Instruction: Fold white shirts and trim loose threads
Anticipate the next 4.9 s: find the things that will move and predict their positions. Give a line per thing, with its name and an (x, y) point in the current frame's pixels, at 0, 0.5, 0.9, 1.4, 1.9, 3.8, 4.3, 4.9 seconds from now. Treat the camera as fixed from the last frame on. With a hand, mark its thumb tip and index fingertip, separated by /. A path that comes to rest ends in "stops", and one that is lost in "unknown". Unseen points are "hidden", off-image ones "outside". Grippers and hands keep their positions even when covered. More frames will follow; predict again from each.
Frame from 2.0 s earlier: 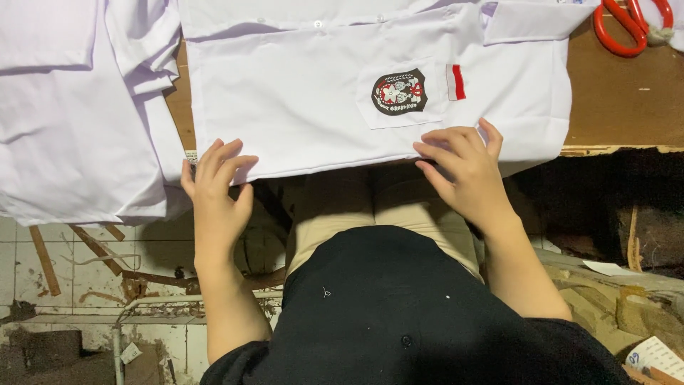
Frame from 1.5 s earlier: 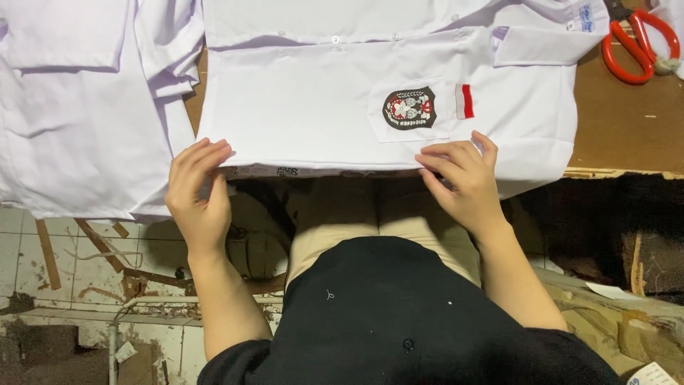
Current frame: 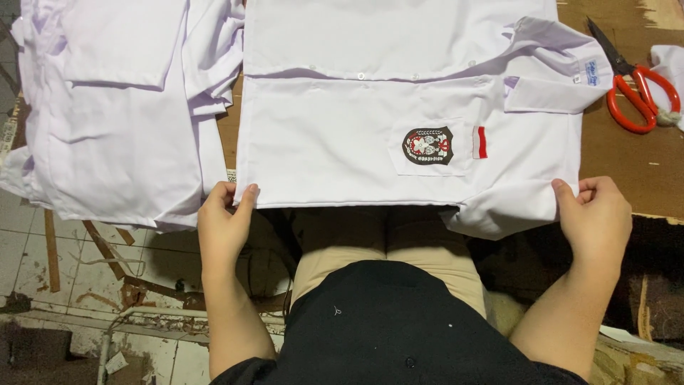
white shirt with crest pocket patch: (411, 88) (416, 91) (414, 93) (414, 91) (414, 91) (417, 91) (417, 94) (420, 101)
red-handled scissors: (631, 79) (631, 79) (631, 79) (631, 79) (631, 79) hidden hidden (539, 23)
left hand: (253, 188)/(246, 201) (250, 188)/(239, 201) (244, 189)/(235, 189) (236, 176)/(221, 174) (306, 79)/(337, 56) (307, 35)/(308, 42) (306, 32)/(311, 34) (398, 46)/(402, 39)
right hand: (559, 184)/(576, 194) (588, 190)/(604, 193) (573, 201)/(586, 214) (601, 186)/(609, 194) (515, 76)/(492, 48) unknown

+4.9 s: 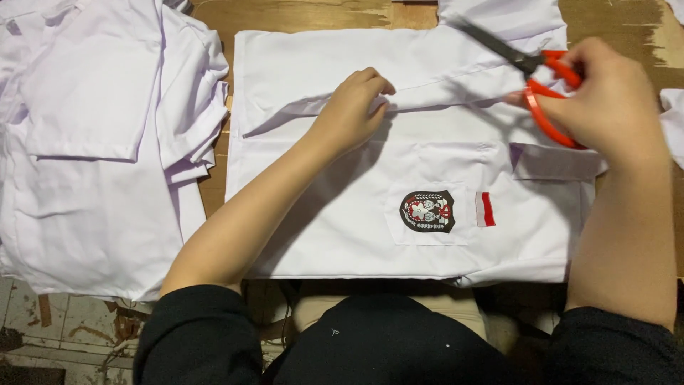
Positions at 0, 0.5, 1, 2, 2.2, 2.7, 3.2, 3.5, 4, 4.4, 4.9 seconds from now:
red-handled scissors: (534, 73) (477, 104) (475, 106) (472, 112) (472, 110) (470, 110) (469, 111) (468, 111) (468, 112) (469, 112) (520, 100)
left hand: (386, 104)/(390, 96) (394, 96)/(399, 94) (385, 90)/(389, 96) (377, 94)/(390, 90) (387, 94)/(388, 97) (384, 91)/(383, 97) (382, 90)/(381, 96) (381, 90)/(381, 96) (379, 89)/(381, 96) (378, 89)/(381, 96) (393, 89)/(398, 82)
right hand: (513, 98)/(563, 78) (467, 126)/(487, 103) (464, 131)/(485, 105) (461, 137)/(487, 113) (460, 136)/(483, 109) (458, 135)/(484, 111) (457, 136)/(488, 113) (456, 136)/(487, 114) (455, 135)/(489, 116) (456, 136)/(491, 114) (507, 125)/(545, 107)

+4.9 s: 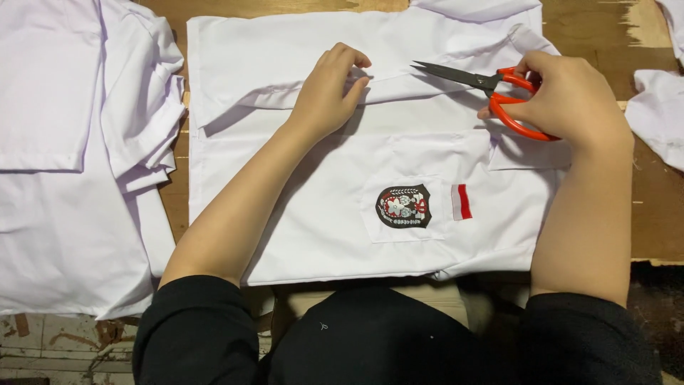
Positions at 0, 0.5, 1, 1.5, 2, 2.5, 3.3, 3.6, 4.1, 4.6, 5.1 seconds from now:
red-handled scissors: (496, 86) (491, 98) (497, 98) (489, 92) (483, 87) (483, 88) (477, 86) (471, 85) (469, 83) (484, 75) (495, 72)
left hand: (363, 78)/(367, 70) (380, 75)/(391, 60) (386, 82)/(398, 77) (394, 66)/(400, 70) (386, 60)/(393, 68) (389, 70)/(394, 78) (385, 62)/(387, 70) (384, 64)/(385, 71) (385, 63)/(386, 71) (385, 55)/(385, 62) (387, 49)/(394, 57)
right hand: (482, 115)/(520, 95) (476, 124)/(512, 107) (502, 123)/(515, 102) (481, 121)/(509, 98) (470, 120)/(504, 91) (470, 120)/(503, 92) (465, 119)/(490, 87) (464, 116)/(495, 87) (458, 110)/(487, 82) (474, 104)/(504, 77) (480, 99)/(524, 80)

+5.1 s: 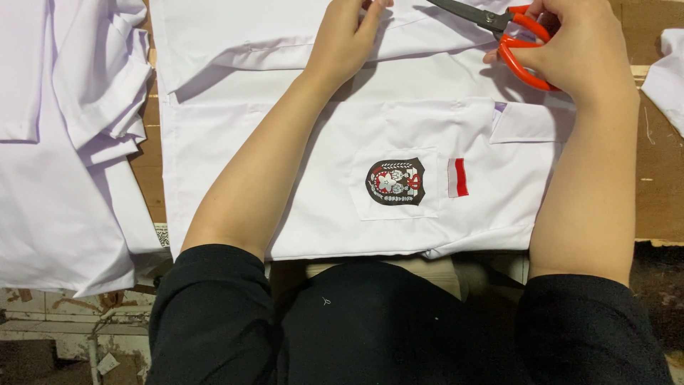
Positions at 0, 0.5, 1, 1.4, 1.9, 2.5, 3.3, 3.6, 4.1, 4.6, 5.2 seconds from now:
red-handled scissors: (504, 28) (504, 27) (507, 27) (507, 26) (508, 25) (513, 22) (578, 22) (590, 18) (581, 17) outside outside
left hand: outside/(388, 8) (368, 11)/(373, 9) (382, 37)/(397, 12) (375, 35)/(394, 31) (389, 30)/(398, 30) outside outside (403, 30)/(407, 23) (400, 17)/(395, 25) (233, 64)/(220, 70) (177, 41)/(196, 35)
right hand: (485, 61)/(537, 37) (487, 61)/(536, 40) (484, 61)/(536, 40) (485, 59)/(540, 37) (485, 61)/(537, 39) (491, 53)/(543, 32) (544, 22)/(589, 9) (549, 14)/(594, 1) (562, 8)/outside (562, 2)/outside (569, 5)/outside

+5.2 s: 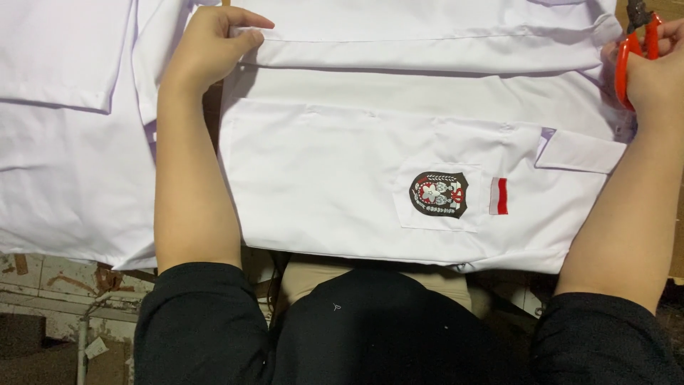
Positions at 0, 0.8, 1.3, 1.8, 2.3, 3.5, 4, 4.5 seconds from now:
white shirt with crest pocket patch: (430, 123) (428, 121) (423, 128) (424, 137) (424, 140) (417, 149) (415, 151) (412, 153)
red-handled scissors: (638, 32) (626, 48) (556, 58) (365, 162) (377, 175) (345, 187) (342, 188) (337, 190)
left hand: (255, 35)/(271, 32) (266, 122)/(279, 119) (279, 230)/(281, 219) (282, 203)/(272, 192) (273, 194)/(275, 197) (247, 225)/(249, 225) (233, 221)/(237, 221) (228, 222)/(235, 223)
right hand: (612, 46)/(646, 36) (600, 51)/(637, 36) (525, 73)/(555, 56) (383, 178)/(395, 157) (393, 185)/(398, 168) (360, 194)/(362, 173) (352, 200)/(360, 172) (342, 209)/(358, 173)

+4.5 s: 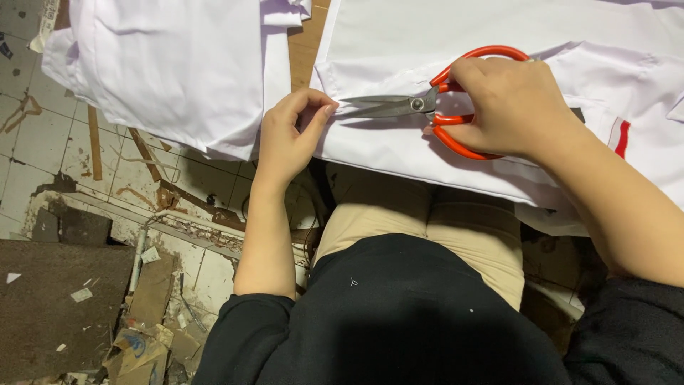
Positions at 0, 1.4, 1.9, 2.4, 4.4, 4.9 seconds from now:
white shirt with crest pocket patch: (545, 58) (547, 56) (548, 53) (550, 50) (566, 45) (566, 45)
red-handled scissors: (436, 104) (425, 115) (420, 115) (431, 106) hidden hidden
left hand: (330, 107)/(333, 113) (332, 107)/(336, 113) (333, 107)/(337, 112) (323, 101)/(328, 106) (363, 129)/(355, 87) (475, 143)/(484, 87)
right hand: (437, 125)/(464, 87) (426, 138)/(452, 108) (413, 146)/(449, 108) (423, 143)/(463, 104) unknown

